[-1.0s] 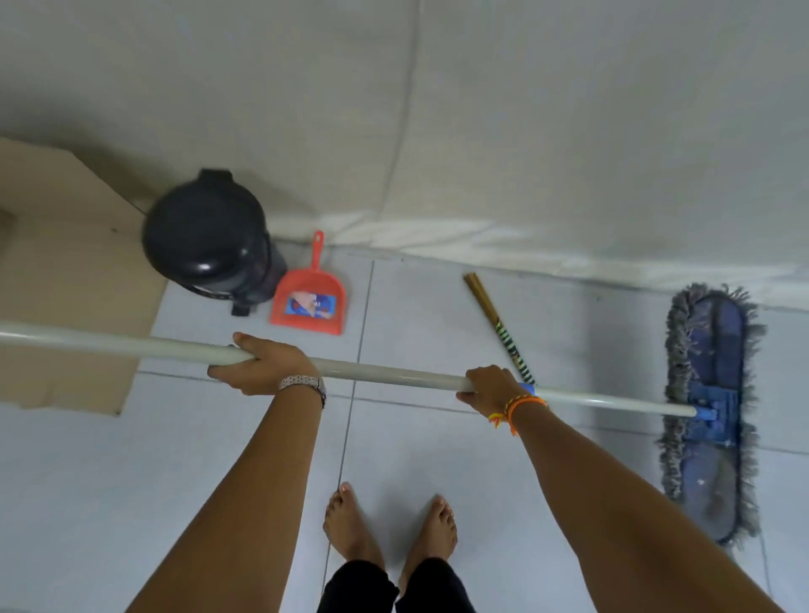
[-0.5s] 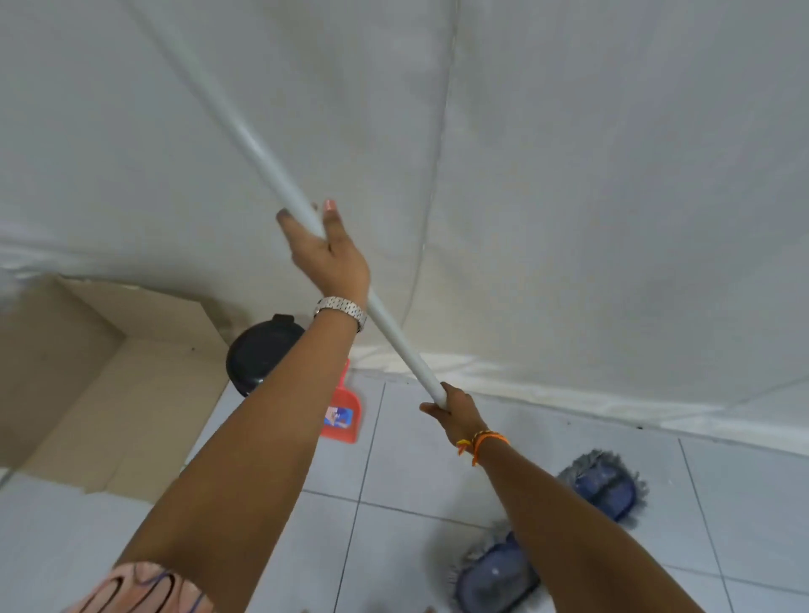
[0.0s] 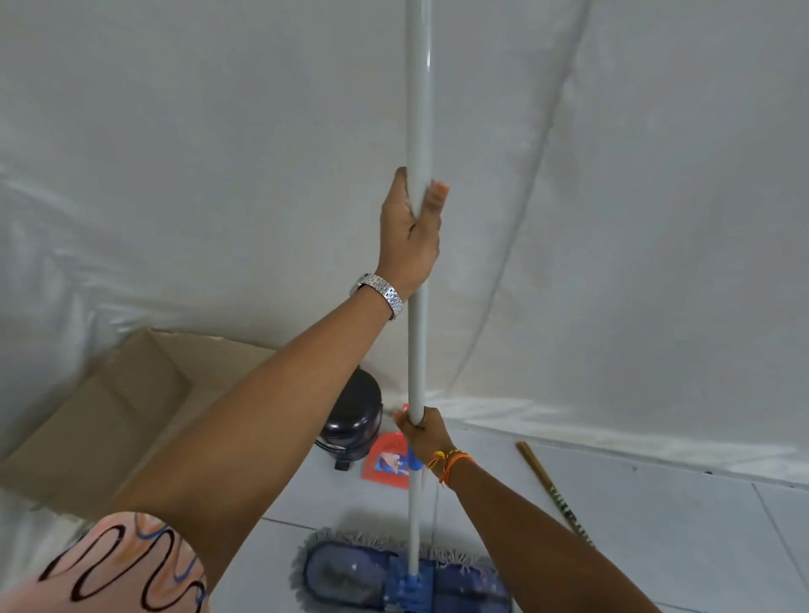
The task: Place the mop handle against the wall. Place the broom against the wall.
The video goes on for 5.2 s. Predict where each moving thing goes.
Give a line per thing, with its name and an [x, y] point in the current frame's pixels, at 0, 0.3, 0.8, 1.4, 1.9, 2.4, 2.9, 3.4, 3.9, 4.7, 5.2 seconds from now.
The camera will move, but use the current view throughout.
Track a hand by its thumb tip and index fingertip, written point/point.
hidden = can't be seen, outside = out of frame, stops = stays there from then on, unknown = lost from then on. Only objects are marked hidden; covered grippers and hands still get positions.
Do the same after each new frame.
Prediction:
blue flat mop with white handle: [416, 402] [309, 385] [193, 337] [145, 305] [165, 301] [179, 287] [188, 291] [184, 308] stops
left hand: [440, 181]/[429, 199] [286, 144]/[277, 164] [96, 119]/[90, 138] [57, 131]/[53, 143] [105, 168]/[100, 172] [122, 153]/[128, 163] [131, 177]/[125, 184] [161, 222]/[152, 231] [345, 364]/[336, 378] [589, 481]/[572, 477] [605, 447]/[590, 453]
right hand: [395, 415]/[406, 430] [276, 393]/[286, 412] [168, 346]/[176, 362] [122, 310]/[127, 314] [144, 303]/[146, 306] [158, 288]/[165, 294] [176, 293]/[192, 300] [246, 347]/[237, 354] [442, 600]/outside outside [690, 547]/[706, 552]

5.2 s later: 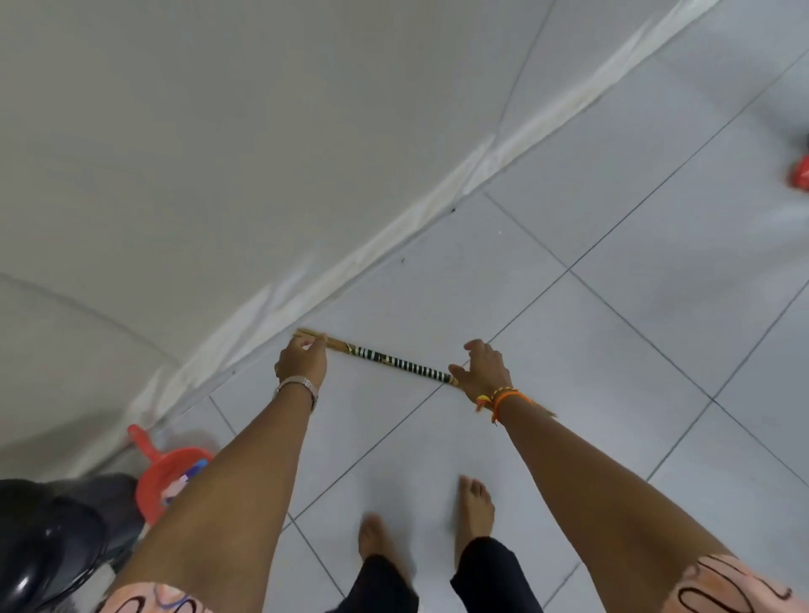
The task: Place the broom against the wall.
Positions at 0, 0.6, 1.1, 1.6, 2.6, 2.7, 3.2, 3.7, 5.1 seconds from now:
grass broom with striped grip: [420, 370] [413, 370] [409, 367] [375, 333] hidden hidden hidden hidden outside
left hand: [321, 334]/[318, 347] [358, 353]/[345, 362] [356, 343]/[346, 350] [293, 264]/[286, 261] unknown
right hand: [450, 366]/[466, 350] [419, 383]/[425, 366] [427, 376]/[421, 368] [415, 358]/[395, 344] outside outside outside outside outside

